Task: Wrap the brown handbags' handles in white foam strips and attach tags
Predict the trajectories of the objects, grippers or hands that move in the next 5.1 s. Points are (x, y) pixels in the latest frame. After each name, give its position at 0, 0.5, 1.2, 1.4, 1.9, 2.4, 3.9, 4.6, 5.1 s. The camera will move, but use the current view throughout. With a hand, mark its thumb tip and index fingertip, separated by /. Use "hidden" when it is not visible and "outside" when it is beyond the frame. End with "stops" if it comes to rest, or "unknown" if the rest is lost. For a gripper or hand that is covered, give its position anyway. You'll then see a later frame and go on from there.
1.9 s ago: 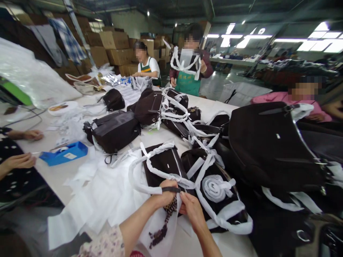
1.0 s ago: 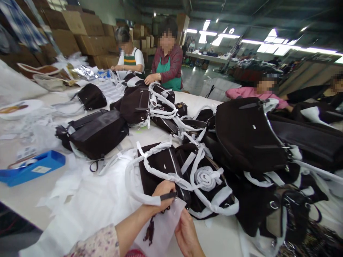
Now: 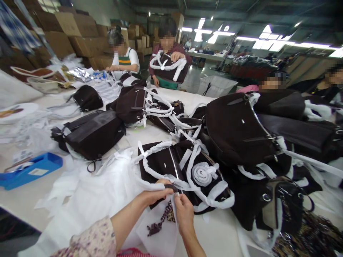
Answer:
white foam wrapping sheet: (160, 227) (161, 231) (160, 232) (161, 233) (164, 233) (167, 232) (167, 225) (163, 231) (168, 231)
brown braided charm tag: (157, 224) (164, 222) (163, 228) (164, 230) (166, 230) (170, 232) (168, 228) (162, 237) (170, 236)
right hand: (176, 194)/(175, 202) (177, 194)/(176, 203) (173, 196)/(176, 205) (172, 198)/(175, 205) (176, 200)/(177, 205) (177, 195)/(175, 200) (173, 198)/(172, 198) (174, 200)/(172, 209) (174, 198)/(175, 203)

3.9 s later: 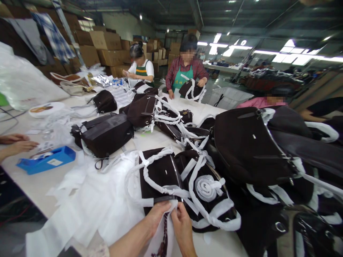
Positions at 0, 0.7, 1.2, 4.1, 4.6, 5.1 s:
white foam wrapping sheet: (163, 234) (158, 239) (163, 241) (157, 255) (156, 249) (160, 250)
brown braided charm tag: (163, 238) (157, 246) (165, 247) (158, 252) (157, 254) outside
left hand: (174, 203)/(177, 205) (174, 203)/(173, 204) (170, 198)/(172, 208) (170, 201)/(170, 212) (172, 202)/(171, 215) (173, 203)/(169, 216)
right hand: (172, 207)/(171, 207) (173, 209)/(169, 218) (173, 207)/(173, 213) outside (171, 212)/(174, 223) (170, 210)/(174, 222)

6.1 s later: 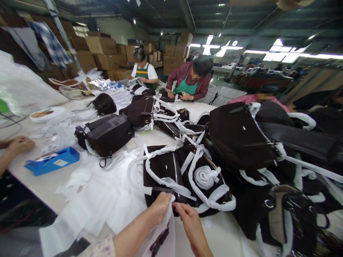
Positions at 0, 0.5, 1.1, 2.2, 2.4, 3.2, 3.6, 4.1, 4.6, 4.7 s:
white foam wrapping sheet: (164, 233) (163, 236) (173, 229) (170, 229) (172, 228) (173, 233) (173, 237) (166, 240) stops
brown braided charm tag: (161, 238) (161, 244) hidden (175, 245) (176, 246) (176, 252) (171, 246) (165, 239) (166, 243) (168, 239)
left hand: (172, 194)/(171, 199) (171, 192)/(174, 201) (168, 208)/(171, 210) (172, 202)/(168, 204) (170, 201)/(167, 205) (177, 201)/(173, 202) (167, 189)/(167, 197) (170, 205)/(173, 215) (167, 205)/(173, 220) (165, 204)/(174, 217)
right hand: (177, 203)/(173, 209) (170, 198)/(169, 206) (169, 201)/(167, 206) (168, 199)/(166, 206) (170, 200)/(167, 207) (171, 201)/(168, 208) (169, 196)/(167, 200) (175, 205)/(169, 205) (169, 216)/(168, 212) (168, 215)/(168, 211)

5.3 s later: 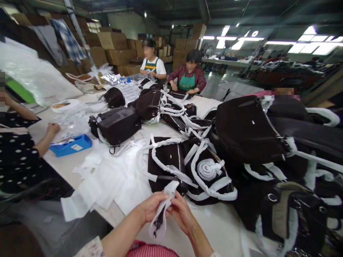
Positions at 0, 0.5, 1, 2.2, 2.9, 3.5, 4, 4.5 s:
white foam wrapping sheet: (161, 213) (166, 216) (167, 214) (160, 214) (164, 203) (169, 198) (165, 209) (169, 198)
brown braided charm tag: (159, 219) (161, 234) hidden (160, 217) hidden hidden hidden hidden
left hand: (171, 196)/(172, 198) (175, 205)/(174, 200) (176, 205)/(176, 196) (165, 187)/(172, 205) (163, 197)/(162, 198) (163, 198)/(165, 200) stops
right hand: (169, 197)/(167, 192) (169, 193)/(169, 195) (174, 189)/(168, 190) (168, 200)/(168, 190) (168, 199)/(167, 188) (167, 195)/(169, 191) (168, 197)/(171, 188) (166, 195)/(168, 196)

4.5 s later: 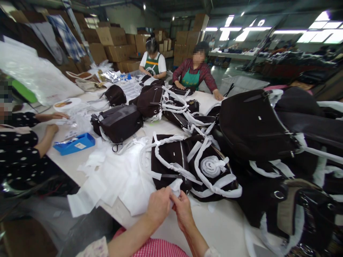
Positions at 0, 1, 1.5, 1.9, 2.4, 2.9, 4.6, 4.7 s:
white foam wrapping sheet: (173, 195) (173, 191) (172, 192) (169, 207) (168, 205) (170, 198) stops
left hand: (167, 197)/(170, 197) (170, 211)/(174, 205) (168, 212)/(174, 206) (172, 190)/(167, 197) (176, 196)/(175, 202) (177, 195)/(172, 198) (177, 197)/(172, 200) (176, 198)/(172, 202)
right hand: (170, 192)/(172, 193) (171, 189)/(173, 196) (170, 190)/(174, 197) (174, 188)/(173, 192) (174, 189)/(174, 194) (191, 198)/(188, 198) unknown

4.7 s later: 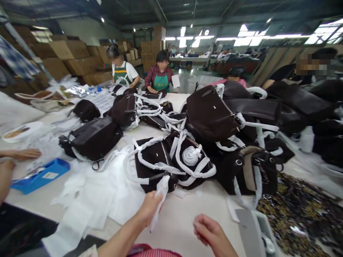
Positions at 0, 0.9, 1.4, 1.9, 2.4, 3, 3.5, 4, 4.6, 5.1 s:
white foam wrapping sheet: (159, 200) (159, 202) (158, 202) (156, 209) (160, 207) (155, 199) (153, 209) (154, 213) (153, 219) (153, 228)
left hand: (165, 195)/(162, 200) (164, 194)/(163, 201) (160, 187)/(162, 199) (154, 192)/(162, 204) (161, 195)/(165, 200) (157, 198)/(162, 202) (157, 196)/(162, 204) (158, 195)/(162, 202) (159, 198)/(162, 204) (163, 204)/(161, 207)
right hand: (187, 217)/(189, 224) (163, 192)/(169, 196) (162, 196)/(165, 197) (159, 200)/(162, 195) (155, 200)/(155, 198) (156, 191)/(156, 194) (149, 192)/(148, 197) (152, 192)/(150, 197) (152, 194)/(152, 199) (161, 199)/(153, 202)

